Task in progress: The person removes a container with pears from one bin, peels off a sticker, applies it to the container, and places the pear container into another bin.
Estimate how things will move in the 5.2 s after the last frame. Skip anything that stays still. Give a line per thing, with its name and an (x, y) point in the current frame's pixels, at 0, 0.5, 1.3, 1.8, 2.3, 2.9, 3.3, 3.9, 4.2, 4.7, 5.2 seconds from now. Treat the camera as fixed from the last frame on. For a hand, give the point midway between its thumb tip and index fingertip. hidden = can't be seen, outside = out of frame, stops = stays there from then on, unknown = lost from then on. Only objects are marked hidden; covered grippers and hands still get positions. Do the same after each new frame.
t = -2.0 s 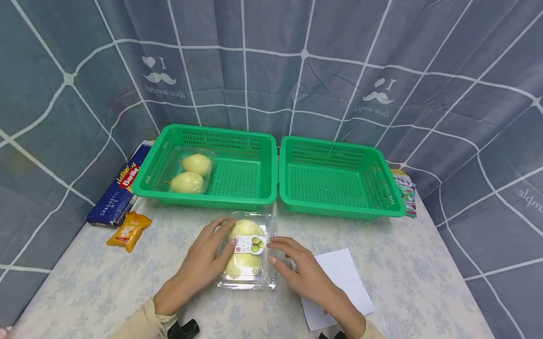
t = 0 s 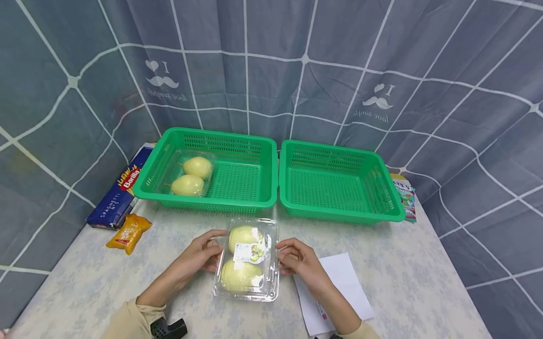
clear pear container with label: (246, 259) (250, 258) (255, 256) (255, 254) (256, 253) (258, 252) (260, 249) (271, 233) (273, 227) (278, 217) (284, 211)
left hand: (224, 239) (225, 238) (228, 237) (229, 238) (230, 237) (230, 236) (231, 234) (239, 223) (243, 218) (247, 213) (251, 212)
right hand: (274, 252) (278, 251) (284, 248) (286, 246) (288, 244) (289, 242) (291, 240) (301, 226) (303, 220) (308, 211) (314, 206)

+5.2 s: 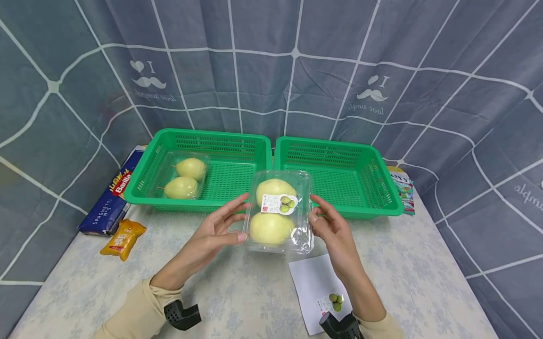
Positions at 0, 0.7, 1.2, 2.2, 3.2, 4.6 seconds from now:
clear pear container with label: (277, 212) (282, 208) (284, 207) (291, 199) (301, 184) (311, 171)
left hand: (244, 214) (250, 213) (254, 214) (261, 204) (276, 193) (294, 177)
right hand: (308, 206) (314, 202) (317, 200) (323, 191) (327, 178) (333, 168)

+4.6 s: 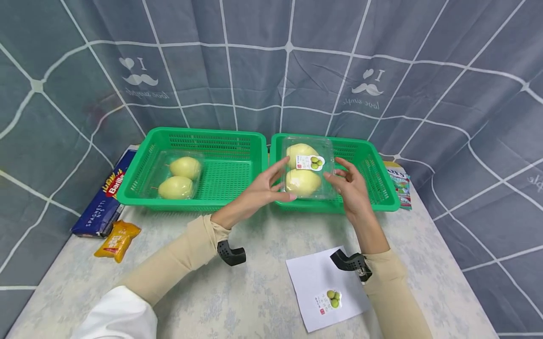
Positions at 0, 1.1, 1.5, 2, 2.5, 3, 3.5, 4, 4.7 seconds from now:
left hand: (289, 175) (288, 178) (293, 180) (295, 183) (307, 191) (306, 199) (305, 206) stops
right hand: (329, 165) (326, 170) (319, 171) (311, 171) (312, 171) (321, 183) (320, 186) (319, 183) (316, 179)

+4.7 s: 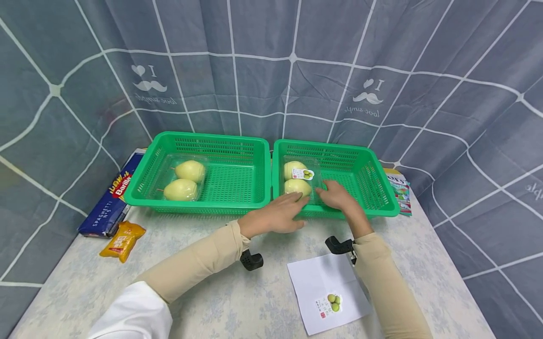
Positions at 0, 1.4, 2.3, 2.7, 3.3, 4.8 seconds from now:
clear pear container without label: (185, 180) (194, 180) (225, 181) (226, 182) (225, 183) (225, 172)
left hand: (305, 211) (175, 159) (200, 171) (201, 172) (201, 172) (202, 161)
right hand: (318, 184) (254, 179) (234, 175) (234, 175) (233, 174) (234, 164)

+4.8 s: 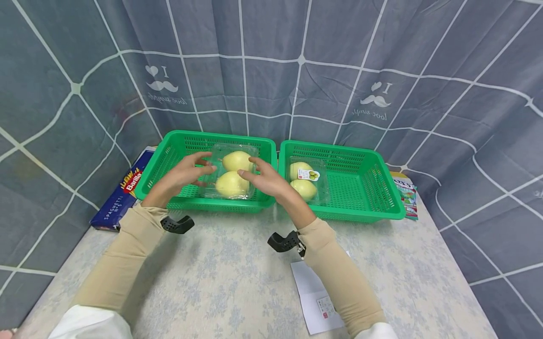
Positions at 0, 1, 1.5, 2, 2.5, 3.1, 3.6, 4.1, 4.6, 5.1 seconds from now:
clear pear container without label: (232, 171) (233, 168) (236, 170) (242, 182) (245, 209) (247, 245) (251, 261) (251, 254) (253, 244) (253, 243)
left hand: (211, 159) (209, 155) (209, 154) (213, 166) (216, 192) (217, 228) (224, 245) (223, 238) (224, 234) (225, 233)
right hand: (241, 163) (244, 159) (250, 160) (268, 176) (273, 207) (276, 243) (277, 259) (277, 253) (277, 245) (279, 245)

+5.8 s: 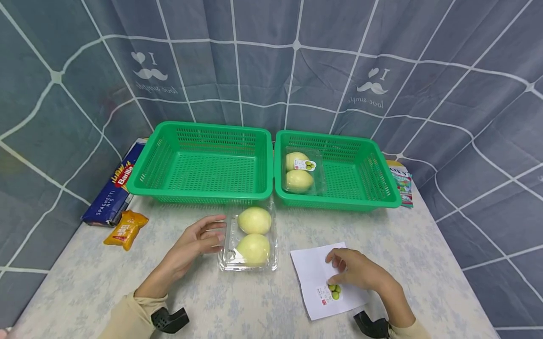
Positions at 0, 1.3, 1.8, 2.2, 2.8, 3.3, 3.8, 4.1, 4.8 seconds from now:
white paper sheet: (323, 278) (328, 282) (323, 280) (322, 247) (323, 239) (323, 241) (318, 243) stops
pear label sticker: (330, 294) (331, 299) (328, 297) (323, 259) (322, 252) (323, 253) (315, 258) (313, 257) (316, 262)
right hand: (324, 275) (333, 289) (331, 287) (331, 254) (328, 249) (328, 251) (321, 257) (317, 261) (318, 269)

